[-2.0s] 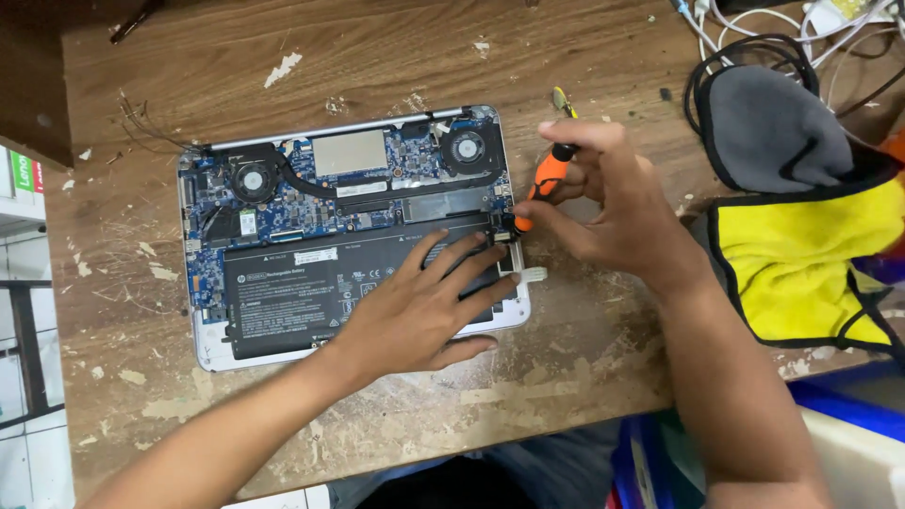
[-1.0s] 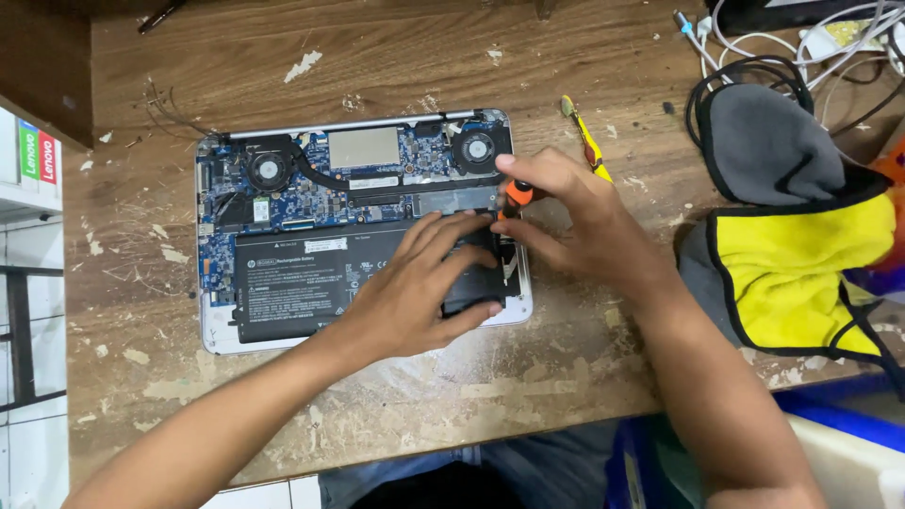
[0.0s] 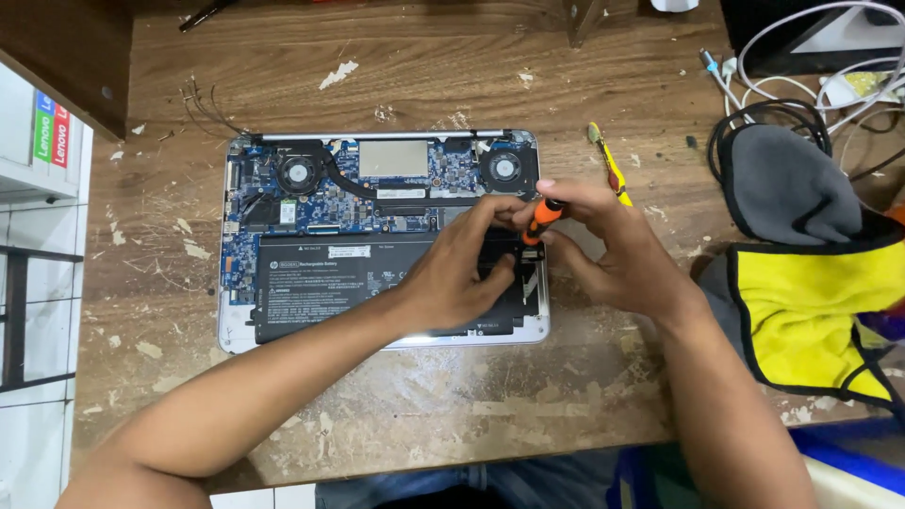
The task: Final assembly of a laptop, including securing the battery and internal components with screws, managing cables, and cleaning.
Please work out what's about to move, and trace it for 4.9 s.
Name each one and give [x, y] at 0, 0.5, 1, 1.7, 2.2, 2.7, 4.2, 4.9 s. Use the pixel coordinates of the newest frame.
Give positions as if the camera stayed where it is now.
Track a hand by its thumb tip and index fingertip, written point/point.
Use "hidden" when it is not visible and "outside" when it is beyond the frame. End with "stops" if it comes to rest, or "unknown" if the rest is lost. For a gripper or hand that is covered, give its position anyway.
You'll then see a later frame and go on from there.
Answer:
orange and black screwdriver: [542, 219] [537, 224] [543, 214] [544, 217] [547, 214] [544, 229] [566, 209] [566, 209]
yellow and gray cloth: [803, 271] [803, 271] [803, 271] [803, 271] [803, 271] [803, 271] [800, 259] [562, 363]
left hand: [509, 259]/[530, 210] [517, 259]/[531, 214] [516, 264]/[531, 218] [515, 263]/[531, 217] [521, 265]/[534, 215] [522, 280]/[531, 229] [532, 293]/[548, 274] [316, 253]/[346, 239]
right hand: [537, 239]/[532, 180] [527, 252]/[530, 191] [539, 234]/[539, 177] [535, 237]/[539, 182] [535, 235]/[540, 171] [538, 247]/[527, 194] [767, 310]/[784, 343] [454, 310]/[473, 307]

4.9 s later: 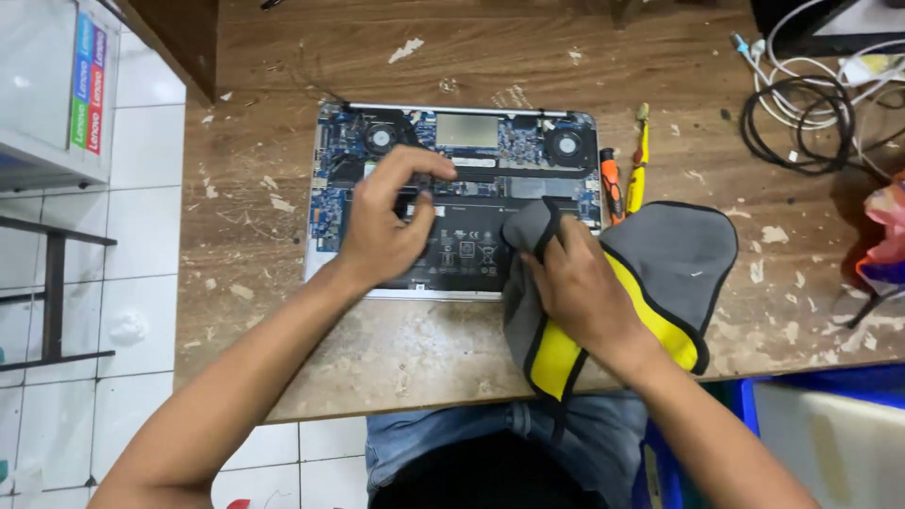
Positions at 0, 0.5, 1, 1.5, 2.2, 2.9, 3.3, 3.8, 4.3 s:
yellow and gray cloth: [636, 290] [544, 268] [512, 260] [515, 256] [491, 233] [577, 237] [616, 238] [639, 204] [682, 167]
laptop with exposed internals: [455, 202] [455, 202] [455, 202] [455, 202] [467, 196] [488, 206] [485, 199] [477, 174] [488, 142]
left hand: [419, 193]/[454, 176] [344, 149]/[373, 145] [325, 143]/[365, 146] [330, 160]/[368, 174] [320, 158]/[291, 100] [350, 182]/[344, 127] [358, 200]/[362, 126] [368, 188]/[352, 157] [388, 216]/[399, 223]
right hand: [528, 254]/[543, 252] [442, 241]/[428, 214] [425, 251]/[409, 221] [429, 246]/[415, 221] [408, 283]/[385, 281] [487, 293]/[489, 272] [511, 288]/[518, 276] [542, 247]/[568, 227] [599, 174]/[640, 162]

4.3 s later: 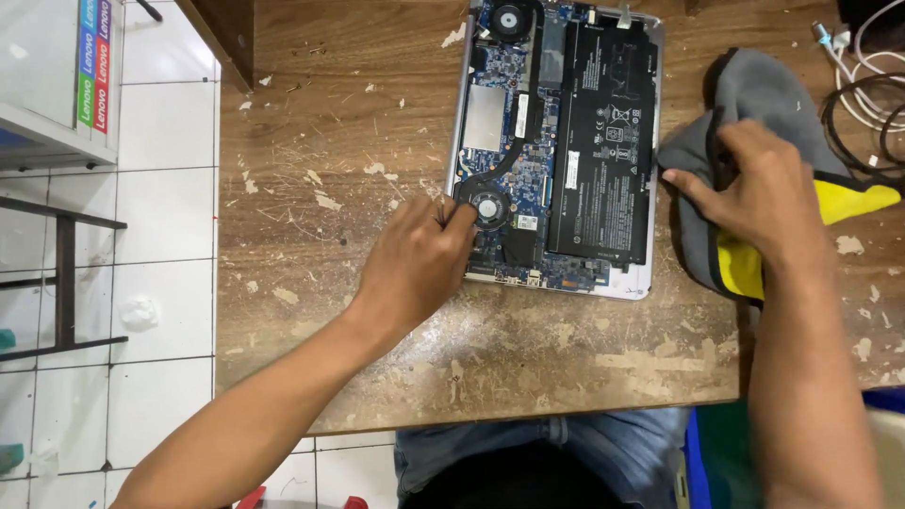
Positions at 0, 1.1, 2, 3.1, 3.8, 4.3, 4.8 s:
yellow and gray cloth: [771, 177] [749, 185] stops
left hand: [450, 223]/[460, 231] [431, 240]/[461, 209] [447, 255]/[444, 232] [451, 256]/[442, 239] [442, 242]/[453, 238] [447, 245]/[458, 238] [440, 249]/[464, 241]
right hand: [670, 180]/[717, 168] [480, 242]/[476, 234] [469, 234]/[463, 232] [456, 231]/[460, 227] [478, 248]/[469, 239] [494, 235]/[477, 236] [490, 237]/[487, 242]

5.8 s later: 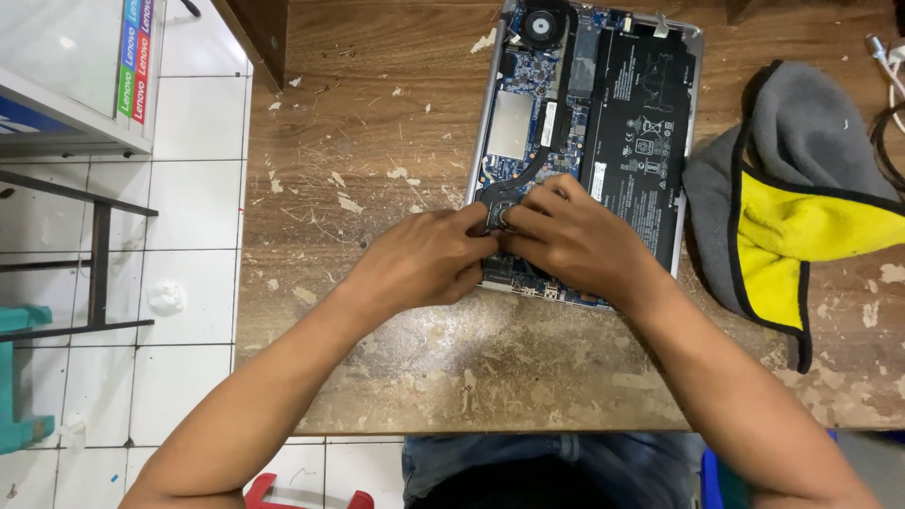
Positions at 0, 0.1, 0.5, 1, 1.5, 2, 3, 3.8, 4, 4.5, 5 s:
left hand: [465, 265]/[485, 260] [465, 266]/[485, 259] [468, 266]/[487, 260] [470, 268]/[488, 262] [478, 255]/[486, 248] [482, 245]/[488, 243] [473, 243]/[497, 248] [472, 249]/[490, 250] [474, 250]/[486, 255] [479, 253]/[491, 254] [473, 260]/[490, 255]
right hand: [509, 240]/[512, 243] [507, 237]/[513, 240] [500, 245]/[503, 238] [504, 232]/[491, 231] [504, 228]/[507, 228] [523, 234]/[526, 232] [520, 252]/[514, 249] [523, 246]/[524, 245] [524, 245]/[523, 241] [529, 246]/[519, 246] [533, 243]/[521, 245]

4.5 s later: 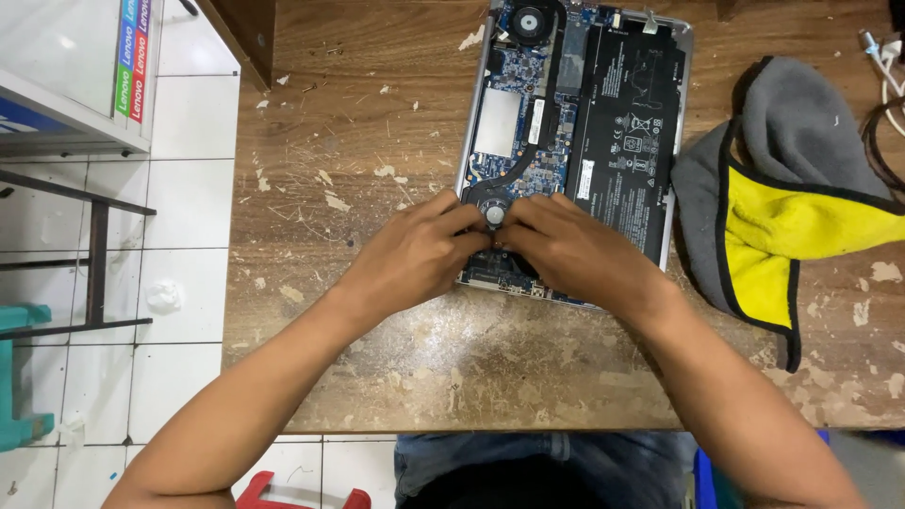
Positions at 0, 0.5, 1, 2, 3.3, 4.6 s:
laptop with exposed internals: [568, 148] [568, 148] [568, 148] [568, 148] [568, 148] [534, 165]
thin black antenna wires: [493, 236] [489, 237] [504, 237] [507, 228] [523, 243] [627, 238]
left hand: [463, 251]/[475, 251] [457, 258]/[474, 252] [470, 248]/[483, 246] [472, 268]/[501, 254] [483, 232]/[505, 201] [531, 312]/[542, 249]
right hand: [513, 244]/[503, 244] [517, 241]/[505, 242] [523, 238]/[524, 243] [521, 231]/[515, 222] [545, 248]/[558, 239] [583, 160]/[609, 102]

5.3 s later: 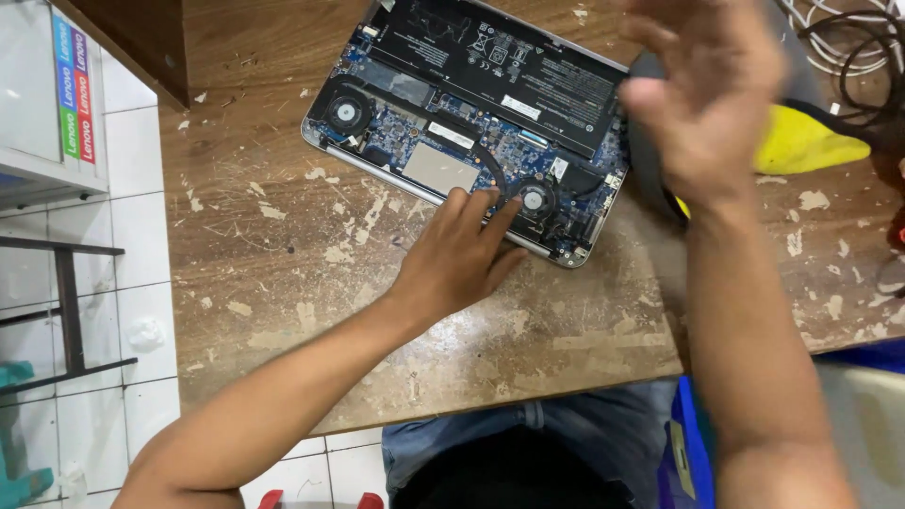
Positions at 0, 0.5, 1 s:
left hand: [525, 255]/[516, 200] [509, 238]/[516, 194] [547, 304]/[547, 233]

